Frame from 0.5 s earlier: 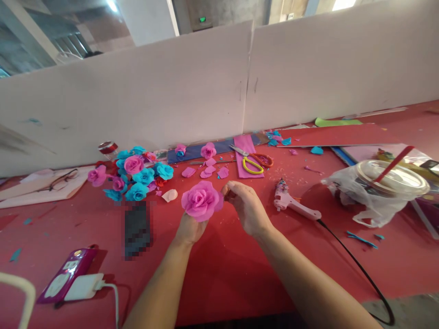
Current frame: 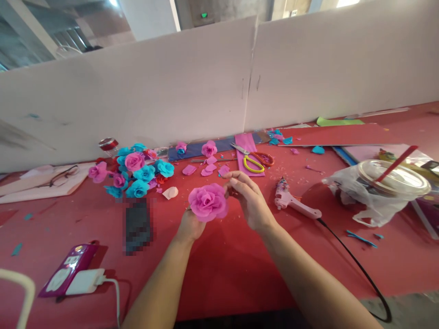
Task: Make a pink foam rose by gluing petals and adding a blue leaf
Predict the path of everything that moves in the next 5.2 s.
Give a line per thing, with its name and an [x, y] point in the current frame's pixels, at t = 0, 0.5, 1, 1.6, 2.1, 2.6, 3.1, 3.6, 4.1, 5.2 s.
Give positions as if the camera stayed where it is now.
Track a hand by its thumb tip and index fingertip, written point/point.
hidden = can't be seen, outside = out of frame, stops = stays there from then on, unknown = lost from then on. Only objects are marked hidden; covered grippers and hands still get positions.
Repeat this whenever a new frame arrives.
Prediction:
pink foam rose: [203, 196] [203, 194] [203, 195] [196, 191] [197, 180] [203, 181] [202, 183] [210, 184] [204, 180] [207, 180]
pink hot glue gun: [294, 202] [294, 202] [294, 202] [294, 202] [294, 202] [294, 202] [294, 202] [294, 202] [289, 199] [231, 205]
right hand: [231, 181]/[226, 180] [236, 181]/[230, 179] [219, 205]/[208, 195] [225, 192]/[218, 191] [209, 201]/[206, 198] [212, 201]/[206, 204] [213, 195]/[212, 191] [217, 191]/[216, 190] [301, 212]/[299, 198] [225, 217]/[230, 216]

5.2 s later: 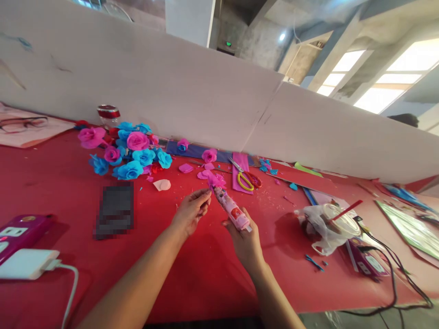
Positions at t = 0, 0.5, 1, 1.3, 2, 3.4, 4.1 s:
pink hot glue gun: [233, 210] [233, 210] [240, 216] [238, 215] [266, 213] [277, 221] [277, 221]
right hand: [224, 220]/[228, 220] [224, 220]/[228, 220] [230, 224]/[233, 222] [228, 223]/[232, 223] [268, 221]/[268, 216] [215, 190]/[218, 206] [217, 190]/[222, 208]

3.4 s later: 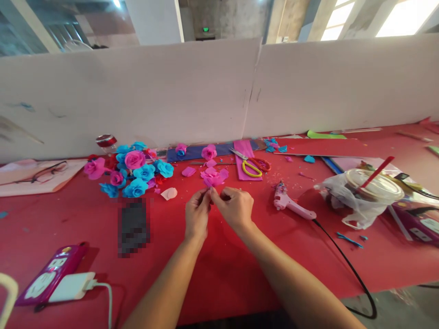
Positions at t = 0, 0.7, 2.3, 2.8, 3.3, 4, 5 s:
pink foam rose: [214, 178] [215, 179] [207, 193] [209, 191] [211, 195] [206, 190] [177, 183]
right hand: [213, 189]/[221, 203] [215, 188]/[225, 204] [229, 184]/[224, 194] [222, 190]/[223, 197] [226, 187]/[225, 189] [230, 183]/[227, 188] [221, 191]/[220, 193]

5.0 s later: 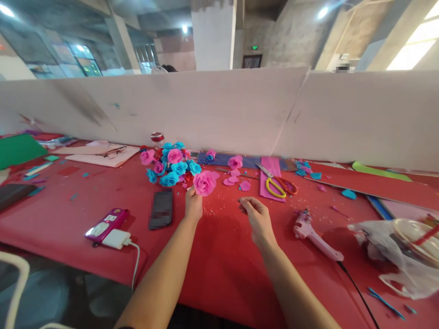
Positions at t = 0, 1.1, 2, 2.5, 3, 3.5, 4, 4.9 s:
pink foam rose: [204, 183] [235, 202] [234, 200] [232, 197] [219, 190] [206, 178] [215, 185] [213, 180]
left hand: [207, 186]/[205, 182] [235, 205]/[234, 206] [231, 202]/[232, 195] [230, 200]/[231, 195] [223, 193]/[222, 190] [207, 186]/[206, 187] [216, 190]/[214, 190] [215, 190]/[214, 187]
right hand: [242, 200]/[240, 202] [242, 209]/[236, 208] [248, 204]/[245, 203] [249, 203]/[246, 202] [256, 203]/[250, 200] [247, 198]/[244, 195] [239, 200]/[235, 204] [274, 183]/[278, 181]

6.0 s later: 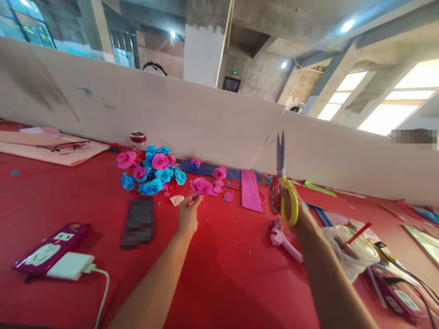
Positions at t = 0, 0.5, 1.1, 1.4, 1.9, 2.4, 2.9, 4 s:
scissors with yellow and red handles: [283, 183] [229, 215] [226, 216] [226, 216] [227, 216] [228, 216] [231, 217] [245, 218]
left hand: [203, 195]/[201, 195] [201, 194]/[201, 191] [199, 193]/[198, 189] [198, 192]/[197, 192] [198, 192]/[197, 191] [198, 192]/[197, 191] [194, 193]/[195, 190] unknown
right hand: [276, 184]/[270, 178] [227, 223]/[232, 204] [227, 225]/[230, 206] [227, 225]/[229, 206] [228, 224]/[229, 207] [229, 225]/[230, 208] [233, 225]/[234, 208] [247, 228]/[245, 209]

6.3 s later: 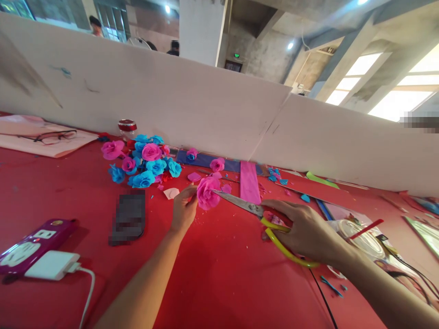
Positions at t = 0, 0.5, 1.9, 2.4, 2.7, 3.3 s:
scissors with yellow and red handles: [263, 216] [264, 214] [239, 234] [238, 234] [239, 234] [250, 236]
left hand: [200, 193]/[207, 191] [199, 193]/[208, 192] [205, 196]/[208, 197] [205, 197]/[208, 200] stops
right hand: [271, 223]/[261, 204] [271, 221]/[262, 203] [234, 248]/[243, 227] [237, 248]/[244, 226] [237, 247]/[242, 227] [250, 248]/[253, 227]

